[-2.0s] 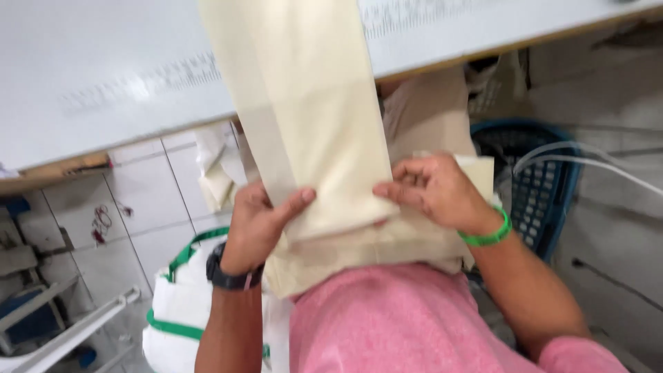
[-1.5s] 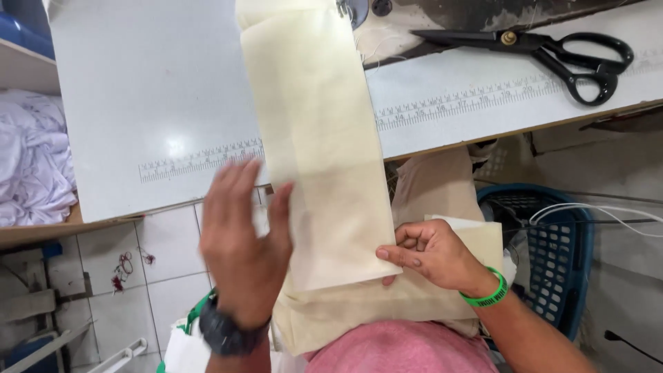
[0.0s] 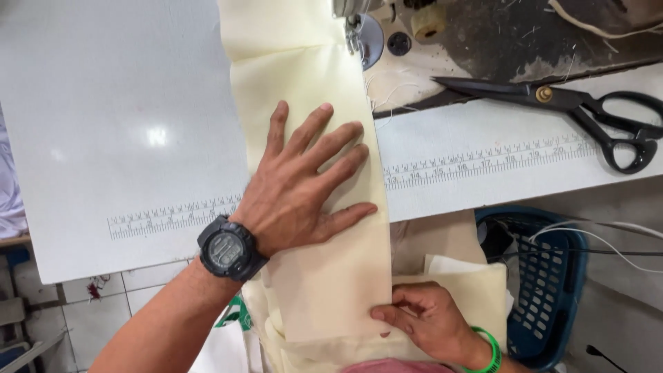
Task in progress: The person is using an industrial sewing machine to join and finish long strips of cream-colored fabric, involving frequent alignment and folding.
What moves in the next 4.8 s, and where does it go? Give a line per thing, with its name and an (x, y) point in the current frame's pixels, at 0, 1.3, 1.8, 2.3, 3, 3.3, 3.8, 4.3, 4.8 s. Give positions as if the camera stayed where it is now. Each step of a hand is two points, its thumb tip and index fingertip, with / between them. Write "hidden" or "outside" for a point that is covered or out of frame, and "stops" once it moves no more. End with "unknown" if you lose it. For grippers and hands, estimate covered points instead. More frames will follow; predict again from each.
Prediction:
long cream fabric strip: (316, 166) (315, 166) (315, 174) (308, 137) (305, 116) (303, 101) (302, 118) (311, 139) (309, 115)
left hand: (376, 206)/(361, 153) (365, 172)/(359, 166) (367, 193)/(359, 173) (379, 210)/(359, 179) (374, 175)/(357, 142) (369, 147)/(352, 114) (365, 180)/(358, 173) (361, 216)/(363, 208) (363, 251)/(369, 203)
right hand: (375, 312)/(384, 321) (370, 258)/(383, 269) (374, 263)/(387, 256) (383, 276)/(390, 259) (381, 247)/(374, 224) (376, 215)/(370, 194) (419, 224)/(419, 201) (411, 218)/(395, 209) (401, 225)/(388, 211)

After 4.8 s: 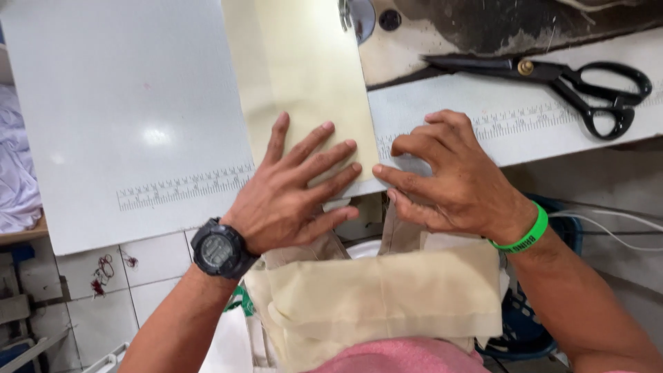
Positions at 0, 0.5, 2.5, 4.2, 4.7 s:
long cream fabric strip: (302, 83) (297, 61) hidden outside (184, 77)
left hand: (356, 212)/(361, 167) (357, 200)/(355, 151) unknown
right hand: (391, 189)/(378, 172) (380, 167)/(378, 153) unknown

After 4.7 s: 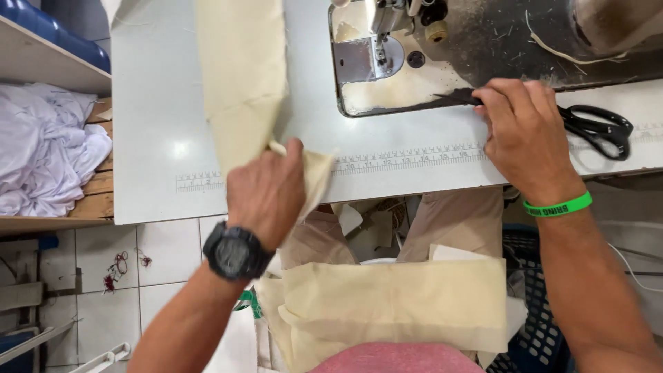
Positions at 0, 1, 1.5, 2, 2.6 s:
long cream fabric strip: (247, 88) (277, 183) hidden hidden (245, 177)
long cream fabric strip: hidden hidden hidden (237, 38) (248, 20)
black tailor's scissors: (554, 116) (506, 137) (511, 140) (493, 136) (394, 103)
left hand: (281, 162)/(283, 146) outside unknown
right hand: (484, 104)/(477, 95) (419, 121)/(425, 97) (439, 113)/(434, 88) (410, 114)/(410, 96) (321, 102)/(335, 90)

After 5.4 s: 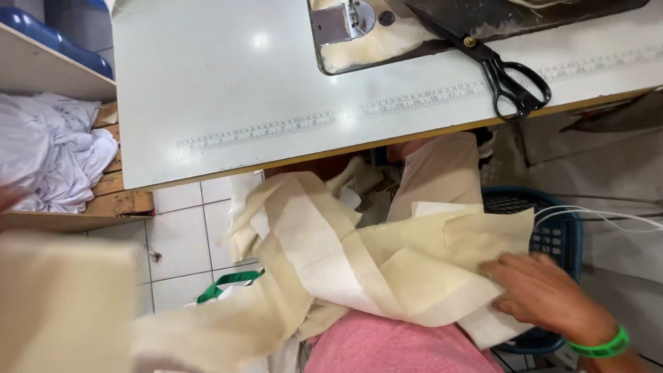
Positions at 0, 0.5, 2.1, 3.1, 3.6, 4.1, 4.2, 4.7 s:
long cream fabric strip: (414, 275) (434, 182) stops
long cream fabric strip: (207, 326) (322, 142) (182, 116) (324, 88) (314, 91) (325, 133) (329, 136) (324, 120)
left hand: (54, 157)/(130, 231) (335, 22)/(295, 63) (250, 30)/(245, 13) outside outside (318, 79)/(292, 31) (323, 71)/(286, 26) (285, 23)/outside
right hand: (501, 305)/(479, 274) (346, 182)/(351, 165) (233, 256)/(308, 60) (472, 170)/(455, 146) (381, 219)/(372, 208) (366, 221)/(355, 212) (368, 226)/(358, 214) (371, 213)/(374, 223)

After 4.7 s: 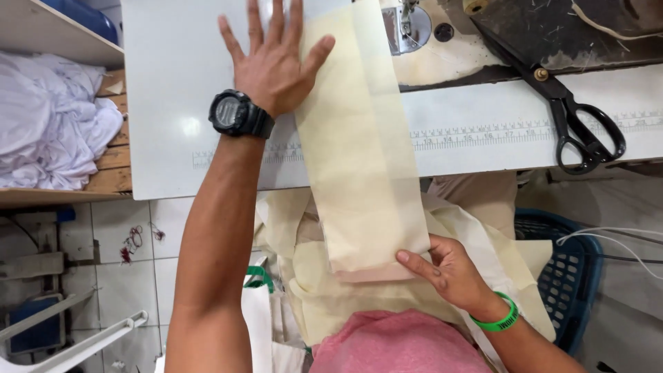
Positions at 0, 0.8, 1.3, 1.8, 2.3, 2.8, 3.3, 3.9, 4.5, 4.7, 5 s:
long cream fabric strip: (363, 155) (403, 180) (405, 179) (405, 168) (407, 161) (402, 154) (400, 152) (398, 143) (395, 153) (391, 147) (390, 140)
left hand: (329, 40)/outside (431, 139)/(406, 70) (424, 145)/(398, 78) (424, 127)/(396, 63) (416, 108)/(381, 46) (408, 97)/(399, 43) (407, 97)/(403, 42) (367, 74)/(357, 28) (391, 78)/(388, 37) (410, 90)/(406, 48) (412, 89)/(405, 45)
right hand: (400, 256)/(401, 265) (443, 171)/(450, 143) (406, 49)/(414, 49) (479, 29)/outside (414, 102)/(425, 72) (408, 97)/(417, 63) (410, 95)/(419, 62) (411, 101)/(418, 67) (407, 141)/(416, 103) (404, 142)/(416, 119) (403, 142)/(418, 116)

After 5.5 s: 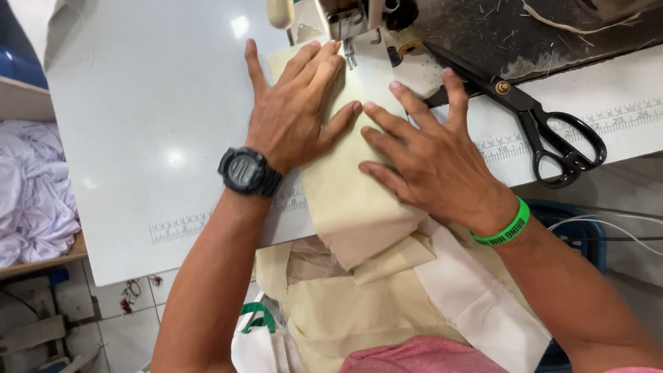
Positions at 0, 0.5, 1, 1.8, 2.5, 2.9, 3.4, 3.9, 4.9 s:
long cream fabric strip: (350, 181) (363, 180) (362, 182) (373, 205) (375, 215) (372, 228) (366, 224) (359, 190) (350, 178)
left hand: (357, 103)/(338, 62) (356, 100)/(332, 76) (368, 276)/(333, 230) (340, 161)/(315, 110) (361, 190)/(341, 117) (368, 202)/(351, 126) (368, 203)/(348, 123) (368, 198)/(349, 117) (350, 137)/(331, 61)
right hand: (357, 163)/(369, 132) (409, 300)/(429, 266) (395, 273)/(389, 255) (399, 322)/(439, 324) (406, 331)/(398, 309) (414, 282)/(425, 260) (381, 264)/(389, 218) (378, 261)/(388, 216) (355, 194)/(374, 156)

